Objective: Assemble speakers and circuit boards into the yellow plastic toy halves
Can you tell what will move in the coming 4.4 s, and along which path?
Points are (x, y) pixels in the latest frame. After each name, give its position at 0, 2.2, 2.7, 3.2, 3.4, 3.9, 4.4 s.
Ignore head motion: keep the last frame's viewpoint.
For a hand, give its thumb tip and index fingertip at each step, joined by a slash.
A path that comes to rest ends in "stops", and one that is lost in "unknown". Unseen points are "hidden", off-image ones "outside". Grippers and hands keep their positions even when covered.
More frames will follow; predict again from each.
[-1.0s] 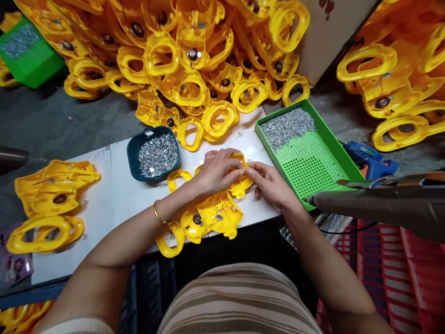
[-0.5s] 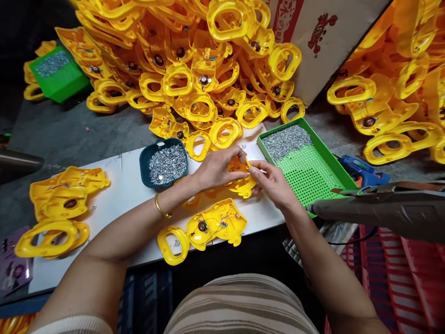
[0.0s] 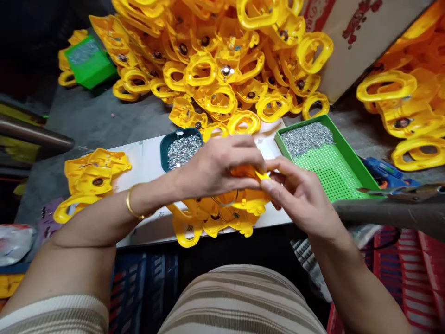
yellow plastic toy half: (233, 184) (152, 94) (143, 102) stops
yellow plastic toy half: (78, 186) (78, 186) (78, 186) (73, 177) (59, 185) (215, 187) (219, 189)
yellow plastic toy half: (97, 180) (97, 180) (97, 180) (89, 167) (72, 174) (237, 187) (268, 185)
small round black speaker: (97, 182) (97, 182) (97, 182) (90, 170) (76, 178) (233, 191) (264, 188)
left hand: (267, 191)/(264, 180) (160, 98)/(160, 102) (95, 124)/(97, 127) (85, 178)/(93, 182) (83, 189)/(96, 196) (228, 217)/(226, 210) (212, 210)/(210, 202)

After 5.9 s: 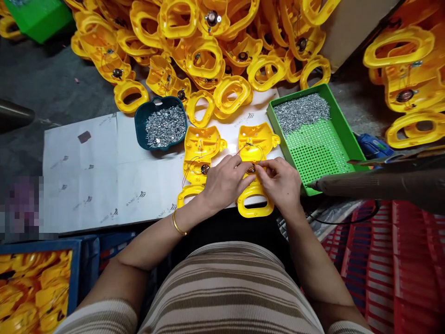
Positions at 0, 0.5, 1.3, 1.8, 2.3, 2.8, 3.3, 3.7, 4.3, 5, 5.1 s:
small round black speaker: (252, 169) (254, 167) (250, 167) (250, 167) (250, 166) (251, 165) (245, 161) stops
small round black speaker: (205, 169) (205, 169) (205, 169) (205, 169) (205, 169) (205, 169) (205, 169) (205, 169) (200, 167) (191, 165) (195, 165)
left hand: (256, 173)/(251, 166) (262, 162)/(253, 165) (246, 175)/(240, 149) (246, 172)/(245, 145) (246, 170)/(248, 144) (245, 169)/(247, 145) (216, 162)/(218, 151) (197, 167)/(199, 166) (193, 164)/(198, 167) (186, 158)/(192, 161) (189, 162)/(190, 160)
right hand: (257, 165)/(258, 166) (256, 173)/(255, 163) (252, 169)/(253, 163) (251, 169)/(252, 163) (255, 169)/(253, 163) (254, 165)/(254, 162) (257, 162)/(255, 156) (215, 170)/(213, 166) (200, 174)/(197, 163) (188, 170)/(196, 160) (194, 170)/(198, 162)

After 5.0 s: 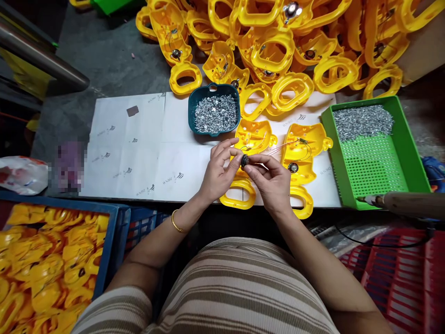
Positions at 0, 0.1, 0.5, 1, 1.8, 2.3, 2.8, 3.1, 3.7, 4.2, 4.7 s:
yellow plastic toy half: (248, 156) (248, 156) (248, 158) (249, 161) stops
small round black speaker: (244, 161) (245, 161) (245, 162) (243, 166) (244, 169) stops
left hand: (240, 153)/(242, 156) (240, 158)/(239, 156) (237, 167)/(235, 140) (241, 170)/(233, 143) (242, 172)/(236, 142) (230, 185)/(228, 187) (240, 176)/(235, 180) (236, 174)/(238, 172) (240, 196)/(232, 167) (239, 196)/(232, 167) (240, 196)/(234, 170)
right hand: (246, 165)/(250, 157) (246, 166)/(249, 159) (248, 164)/(250, 161) (246, 167)/(246, 162) (249, 170)/(248, 169) (255, 180)/(249, 173) (231, 189)/(230, 193) (241, 185)/(246, 183) (250, 178)/(248, 179) (249, 179)/(249, 178) (252, 197)/(246, 183)

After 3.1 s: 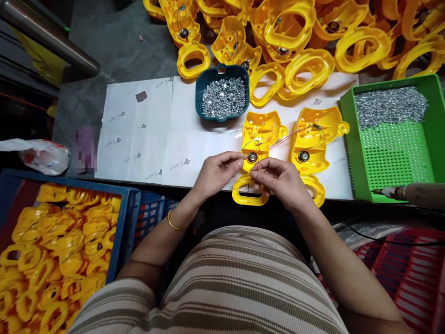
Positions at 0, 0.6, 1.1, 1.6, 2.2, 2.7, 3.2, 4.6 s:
yellow plastic toy half: (257, 152) (258, 152) (259, 153) (259, 153) (259, 155) (260, 155) (263, 154) (262, 160)
small wired circuit board: (256, 143) (256, 143) (256, 143) (256, 143) (265, 135) (273, 129) (273, 127) (267, 128)
left hand: (244, 161)/(246, 160) (247, 185)/(240, 155) (246, 185)/(240, 156) (247, 185)/(242, 159) (253, 146)/(251, 144) (266, 138)/(269, 130) (265, 133)/(266, 132) (261, 135)/(257, 141)
right hand: (249, 171)/(254, 171) (259, 166)/(256, 167) (257, 168)/(257, 167) (260, 186)/(254, 173) (274, 152)/(270, 141) (275, 133)/(270, 133) (275, 138)/(277, 131) (265, 134)/(270, 143)

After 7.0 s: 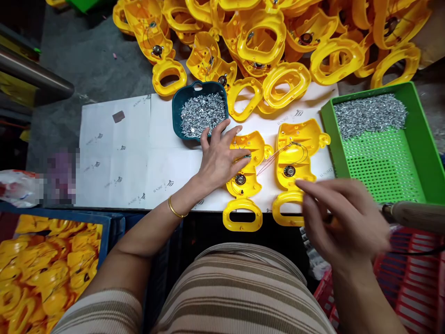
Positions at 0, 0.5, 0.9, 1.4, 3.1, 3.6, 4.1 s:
yellow plastic toy half: (244, 175) (245, 182) (249, 186) (247, 185) (244, 176) stops
grey electric screwdriver: (416, 215) outside hidden outside hidden hidden hidden
left hand: (252, 156)/(247, 152) (255, 162)/(249, 162) (256, 165)/(257, 165) (254, 165)/(251, 165) (253, 156)/(246, 158) (253, 154)/(248, 152) (250, 159)/(250, 156)
right hand: (301, 200)/(295, 181) (425, 226)/outside outside outside unknown

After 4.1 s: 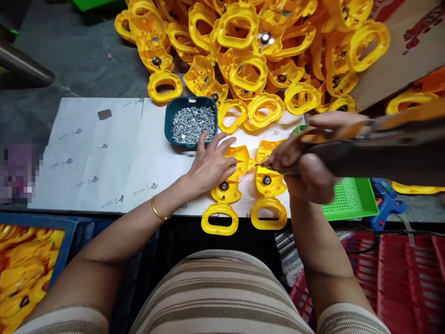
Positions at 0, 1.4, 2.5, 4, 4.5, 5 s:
yellow plastic toy half: (270, 178) (273, 192) (269, 195) (270, 195) stops
left hand: (234, 166)/(234, 164) (291, 170)/(297, 167) (289, 179)/(292, 172) (294, 180)/(293, 173) (291, 175)/(287, 173) (290, 173)/(290, 173)

